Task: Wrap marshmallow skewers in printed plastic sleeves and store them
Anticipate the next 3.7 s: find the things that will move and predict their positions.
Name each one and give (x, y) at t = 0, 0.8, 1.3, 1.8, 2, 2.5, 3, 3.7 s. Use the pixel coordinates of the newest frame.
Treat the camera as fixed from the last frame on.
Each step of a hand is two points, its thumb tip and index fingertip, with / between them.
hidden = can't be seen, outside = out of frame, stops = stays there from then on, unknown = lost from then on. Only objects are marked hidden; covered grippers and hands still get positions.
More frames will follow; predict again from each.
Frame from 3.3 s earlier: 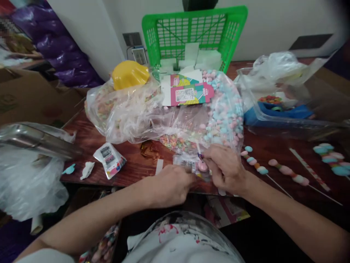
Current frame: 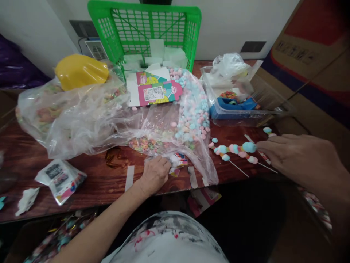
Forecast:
blue and pink marshmallow skewer: hidden (223, 164) (225, 165) (201, 170) (189, 172) (174, 176) (184, 177) (186, 192)
printed plastic sleeve: (175, 161) (175, 161) (174, 165) (173, 166) (172, 167) (171, 167) (172, 170) (179, 188)
left hand: (163, 169)/(167, 171) (164, 171)/(166, 172) (163, 170)/(166, 173) (164, 169)/(163, 170) (163, 169)/(163, 170) (163, 170)/(163, 172) (161, 175)/(165, 179) (187, 206)/(190, 193)

